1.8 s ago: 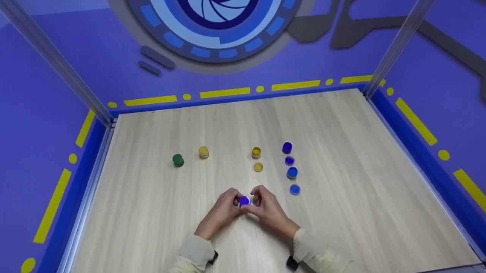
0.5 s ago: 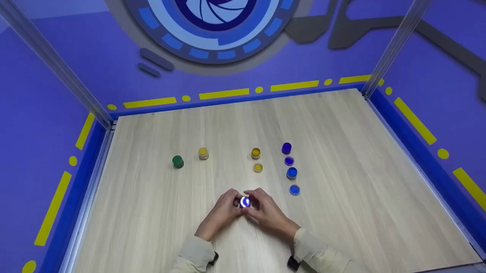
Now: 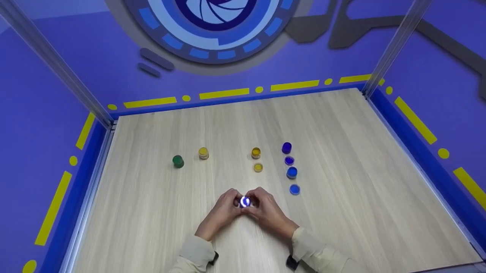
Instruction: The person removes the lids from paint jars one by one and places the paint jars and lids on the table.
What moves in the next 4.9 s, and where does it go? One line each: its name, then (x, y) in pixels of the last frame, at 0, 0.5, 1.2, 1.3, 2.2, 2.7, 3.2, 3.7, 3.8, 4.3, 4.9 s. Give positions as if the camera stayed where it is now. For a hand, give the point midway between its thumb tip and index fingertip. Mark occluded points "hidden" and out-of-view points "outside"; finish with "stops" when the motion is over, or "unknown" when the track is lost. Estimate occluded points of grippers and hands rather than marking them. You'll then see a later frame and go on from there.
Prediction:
purple jar lid: (245, 201) (245, 201) (244, 202) (245, 202) (244, 202) (245, 201) (244, 201) (245, 202) (244, 202) (249, 200) (259, 203)
right hand: (246, 206) (246, 206) (245, 206) (245, 206) (247, 205) (245, 206) (245, 206) (245, 205) (245, 205) (250, 205) (260, 207)

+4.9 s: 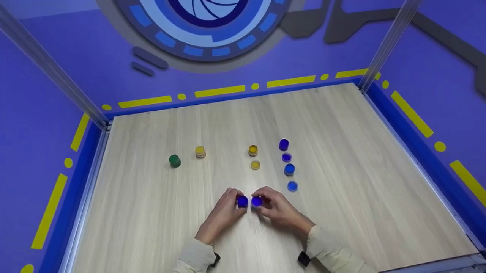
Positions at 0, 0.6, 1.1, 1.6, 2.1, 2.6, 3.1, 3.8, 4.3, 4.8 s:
purple paint jar: (242, 202) (244, 200) (249, 194) (253, 188) (257, 181) stops
purple jar lid: (257, 201) (261, 202) (263, 201) (266, 199) (267, 199) (269, 199) (268, 198) (269, 196) stops
left hand: (247, 205) (251, 203) (254, 197) (258, 192) (262, 185) stops
right hand: (258, 205) (263, 205) (265, 204) (267, 203) (268, 203) (269, 202) (269, 202) (270, 199) stops

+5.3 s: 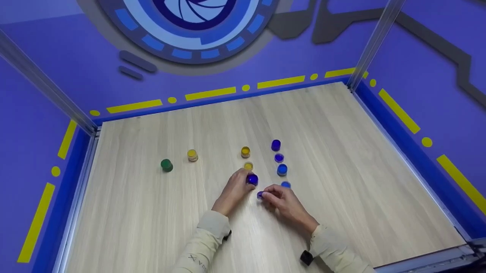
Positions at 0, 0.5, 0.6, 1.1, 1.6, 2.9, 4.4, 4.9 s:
left hand: (256, 183) (256, 183) (256, 183) (256, 183) (256, 183) (256, 183) (245, 185) (208, 178)

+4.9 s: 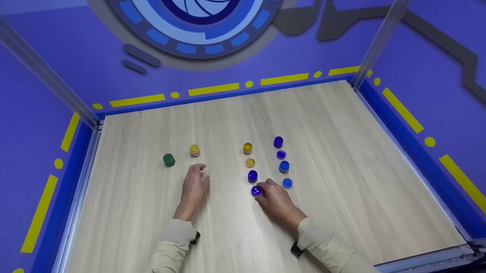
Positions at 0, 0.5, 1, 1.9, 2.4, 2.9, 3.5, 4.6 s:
yellow paint jar: (195, 152) (195, 152) (195, 152) (196, 152) (199, 162) (204, 173) (215, 187) (226, 206)
yellow jar lid: (194, 148) (194, 148) (194, 148) (195, 149) (198, 159) (204, 170) (215, 185) (226, 204)
left hand: (210, 173) (193, 157) (198, 151) (202, 152) (205, 163) (212, 174) (223, 189) (233, 207)
right hand: (259, 194) (259, 195) (258, 194) (259, 194) (259, 194) (260, 194) (258, 196) (231, 207)

